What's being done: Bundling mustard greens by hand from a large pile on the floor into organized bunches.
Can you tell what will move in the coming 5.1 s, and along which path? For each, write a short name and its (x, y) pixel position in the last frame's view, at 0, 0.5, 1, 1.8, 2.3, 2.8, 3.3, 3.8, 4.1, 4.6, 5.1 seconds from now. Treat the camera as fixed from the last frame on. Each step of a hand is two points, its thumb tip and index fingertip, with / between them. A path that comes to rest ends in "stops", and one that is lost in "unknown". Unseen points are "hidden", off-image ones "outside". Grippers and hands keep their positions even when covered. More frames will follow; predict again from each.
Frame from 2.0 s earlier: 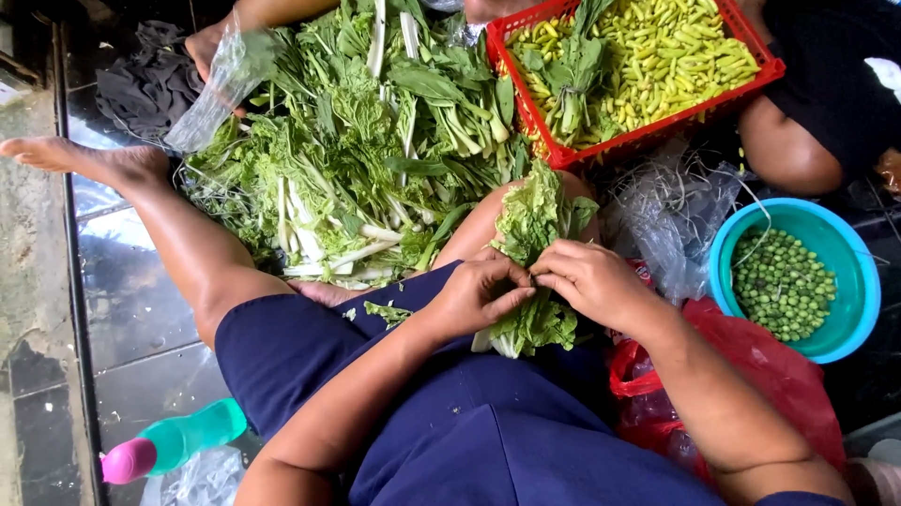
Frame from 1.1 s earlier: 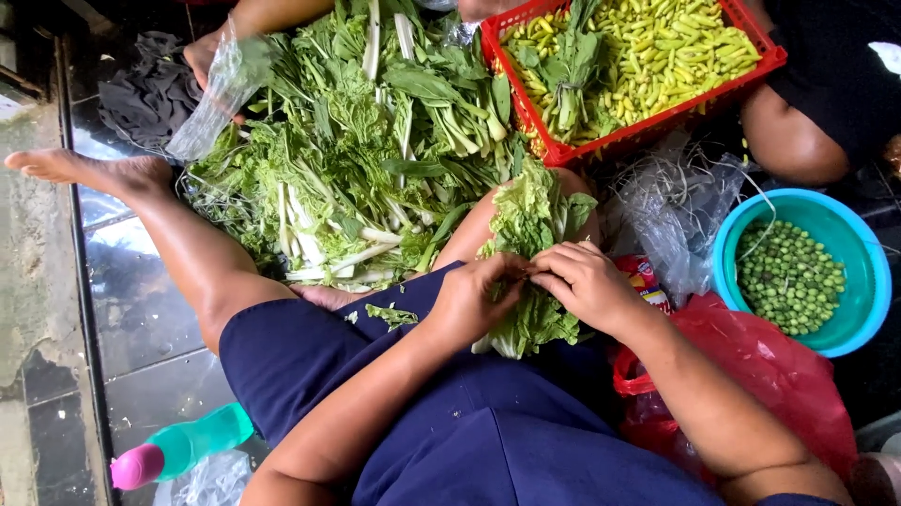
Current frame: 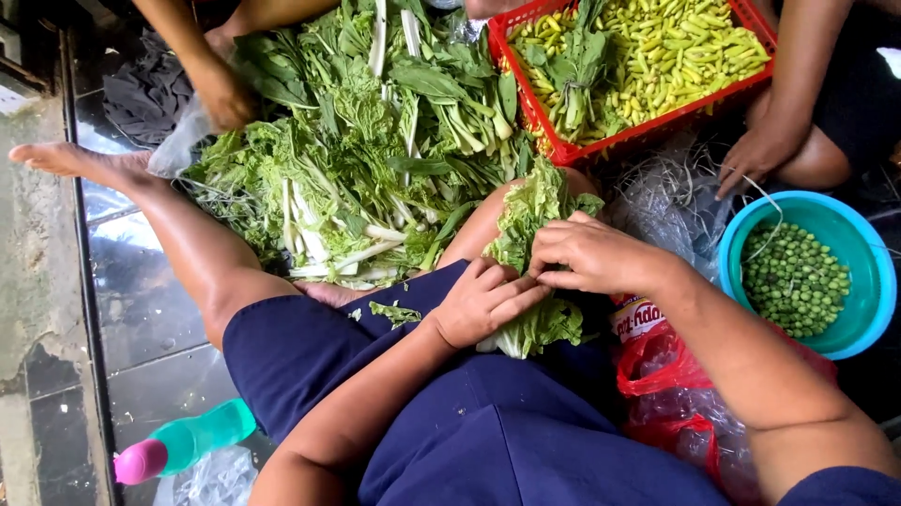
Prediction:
bunch of mustard greens: (536, 259) (534, 259) (535, 258) (648, 39) (565, 42) (565, 42) (565, 42) hidden hidden hidden hidden
bunch of mustard greens: hidden hidden hidden (381, 152) (381, 152) (350, 138) (348, 130) (390, 200) (403, 217) (393, 247) (302, 166)
left hand: (529, 300)/(551, 283) (529, 303)/(550, 287) (510, 305)/(524, 285) (565, 156)/(524, 87) (355, 202)/(339, 185) (384, 204)/(380, 195) (385, 231)/(381, 212) (386, 200)/(425, 207) (397, 250)/(416, 250) (383, 312)/(408, 286) (328, 286)/(333, 203)
right hand: (540, 280)/(545, 276) (539, 292)/(546, 276) (541, 275)/(545, 272) (626, 110)/(664, 43) (411, 195)/(431, 141) (366, 184)/(402, 161) (370, 188)/(387, 136) (418, 226)/(431, 181) (419, 337)/(423, 259) (713, 193)/(725, 188) (714, 124)/(714, 120)

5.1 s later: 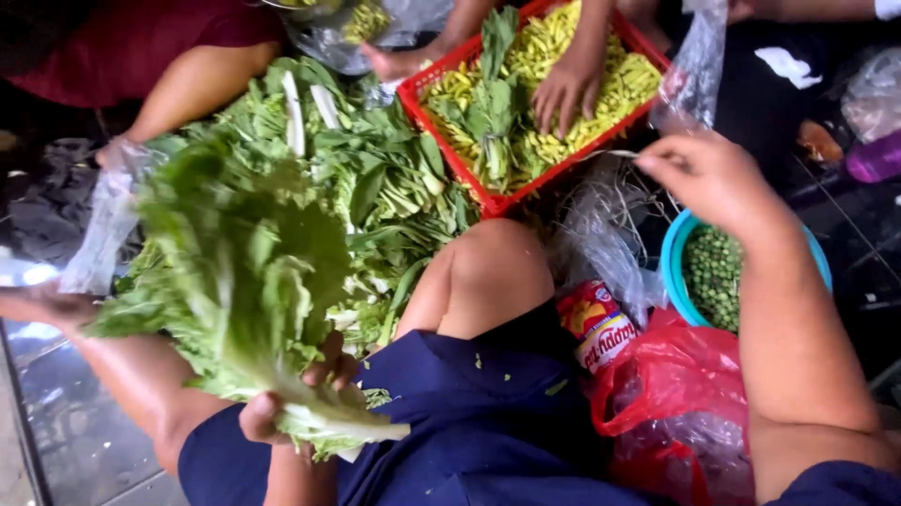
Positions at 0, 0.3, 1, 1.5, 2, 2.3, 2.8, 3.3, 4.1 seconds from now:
bunch of mustard greens: (246, 295) (366, 278) (497, 299) (503, 318) (502, 314) (503, 311) (498, 318) (501, 324) (503, 325)
thin tying strip: (617, 153) (589, 211) (530, 331) (466, 331) (461, 325) (461, 322) (468, 328) hidden hidden
left hand: (294, 402)/(288, 312) (439, 373)/(436, 310) (538, 353)/(495, 310) (476, 350)/(452, 262) (467, 335)/(461, 325) (459, 340)/(460, 318) (463, 336)/(458, 333) (492, 336)/(490, 331) (500, 350)/(500, 342)
right hand: (647, 167)/(647, 162) (501, 269)/(497, 261) (541, 342)/(543, 329) (514, 336)/(477, 322) (506, 333)/(468, 318) (507, 334)/(466, 317) (513, 333)/(473, 320) (525, 330)/(494, 308) (490, 315)/(484, 308)

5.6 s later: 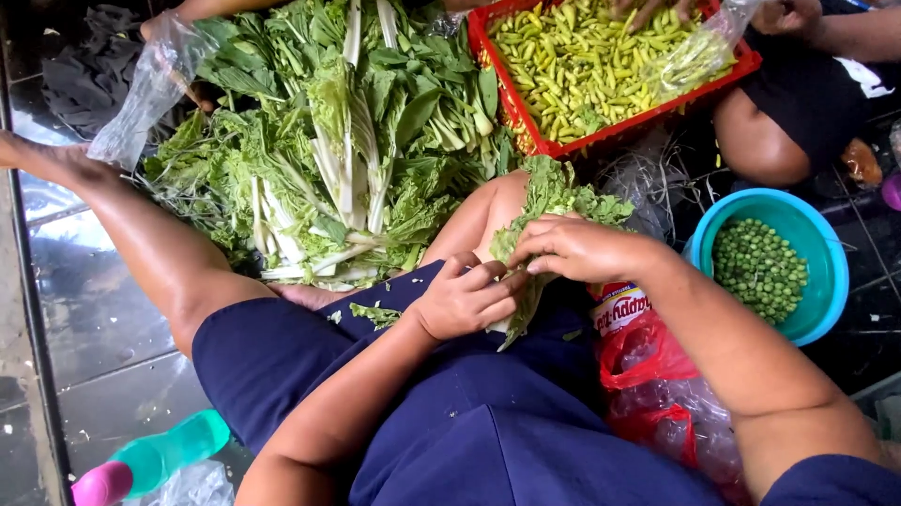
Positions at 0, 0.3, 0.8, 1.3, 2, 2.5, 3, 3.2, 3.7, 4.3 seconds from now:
bunch of mustard greens: (546, 242) (544, 238) (544, 241) (547, 246) (547, 242) (551, 241) (544, 244) (540, 240) (553, 246) (525, 20)
thin tying strip: hidden hidden (505, 280) (532, 278) (522, 278) hidden hidden hidden hidden hidden
left hand: (519, 294)/(519, 294) (518, 285)/(514, 289) (526, 281)/(520, 277) (527, 282)/(527, 275) (522, 277)/(519, 270) (529, 275)/(529, 268) (523, 283)/(525, 272) (507, 287)/(510, 276) (518, 284)/(524, 281) (394, 209)/(385, 185)
right hand: (525, 270)/(518, 267) (526, 269)/(528, 266) (548, 268)/(557, 265) (532, 273)/(538, 269) (524, 280)/(537, 275) (530, 254)/(526, 250) (535, 261)/(525, 254) (547, 254)/(545, 244) (555, 287)/(562, 258) (563, 34)/(612, 22)

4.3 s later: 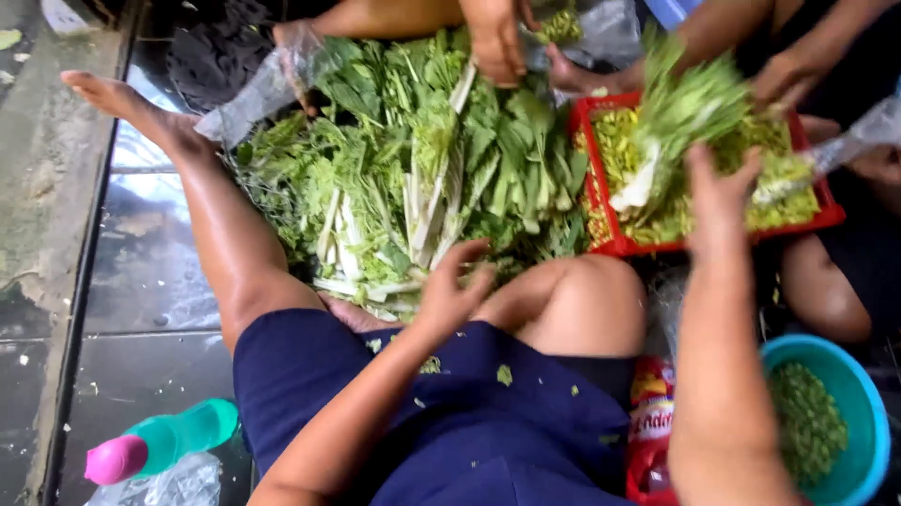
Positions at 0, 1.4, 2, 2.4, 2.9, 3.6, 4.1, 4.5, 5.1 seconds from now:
bunch of mustard greens: (434, 176) (516, 311) (493, 290) (471, 285) (504, 276) (576, 314) (561, 302) (547, 261) (486, 234)
left hand: (491, 264)/(487, 237) (463, 284)/(486, 290) (474, 333)/(487, 334) (475, 335)/(504, 326) (525, 375)/(538, 354) (595, 375)/(596, 354) (610, 363)/(578, 324) (589, 346)/(573, 309) (527, 345)/(532, 294)
right hand: (693, 148)/(741, 150) (506, 320)/(515, 303) (551, 336)/(556, 317) (724, 294)/(725, 294) (770, 283)/(772, 281) (610, 361)/(598, 349) (610, 357)/(602, 337) (620, 349)/(621, 338) (691, 293)/(690, 286)

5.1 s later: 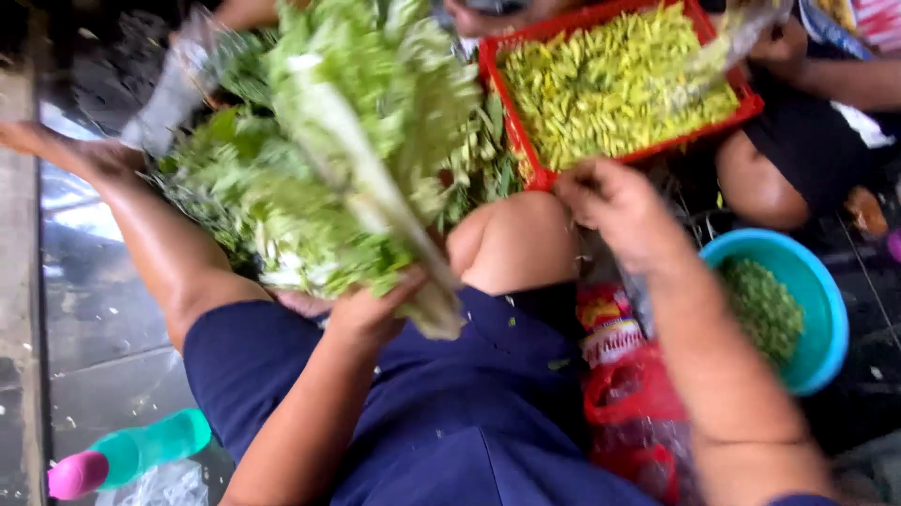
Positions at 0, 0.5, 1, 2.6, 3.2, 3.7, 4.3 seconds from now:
bunch of mustard greens: (359, 190) (60, 329) (336, 223) (447, 255) (434, 272) (460, 280) (444, 262)
left hand: (408, 283)/(404, 233) (167, 328)/(202, 238) (385, 310)/(382, 283) (467, 321)/(461, 293) (483, 277)/(461, 227) (438, 276)/(466, 286) (467, 272)/(453, 269)
right hand: (567, 186)/(564, 179) (427, 283)/(429, 286) (487, 215)/(481, 215) (520, 246)/(522, 218) (447, 265)/(435, 238) (457, 275)/(456, 251) (454, 235)/(460, 218)

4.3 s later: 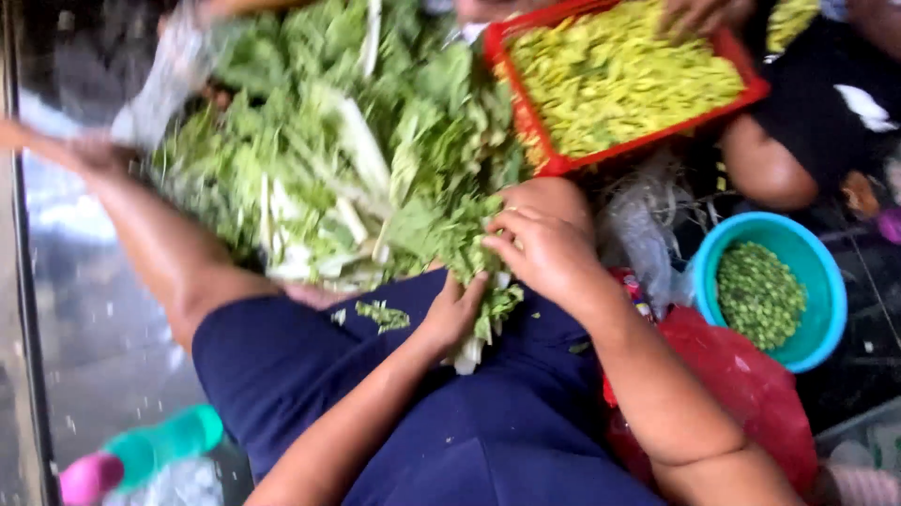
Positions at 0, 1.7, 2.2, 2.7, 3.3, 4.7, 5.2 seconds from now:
bunch of mustard greens: (467, 267) (276, 268) (290, 269) (454, 242) (541, 247) (513, 262) (506, 265)
thin tying strip: hidden hidden hidden (538, 266) (486, 256) (524, 287) (524, 285)
left hand: (489, 277)/(472, 272) (290, 304)/(300, 286) (319, 315)/(316, 288) (506, 281)/(472, 270) (567, 325)/(527, 271) (521, 303)/(529, 287) (522, 292)/(521, 290)
right hand: (483, 242)/(489, 225) (601, 116)/(603, 121) (451, 193)/(448, 194) (546, 259)/(548, 252) (555, 300)/(553, 303) (527, 288)/(529, 287) (531, 284)/(531, 278)

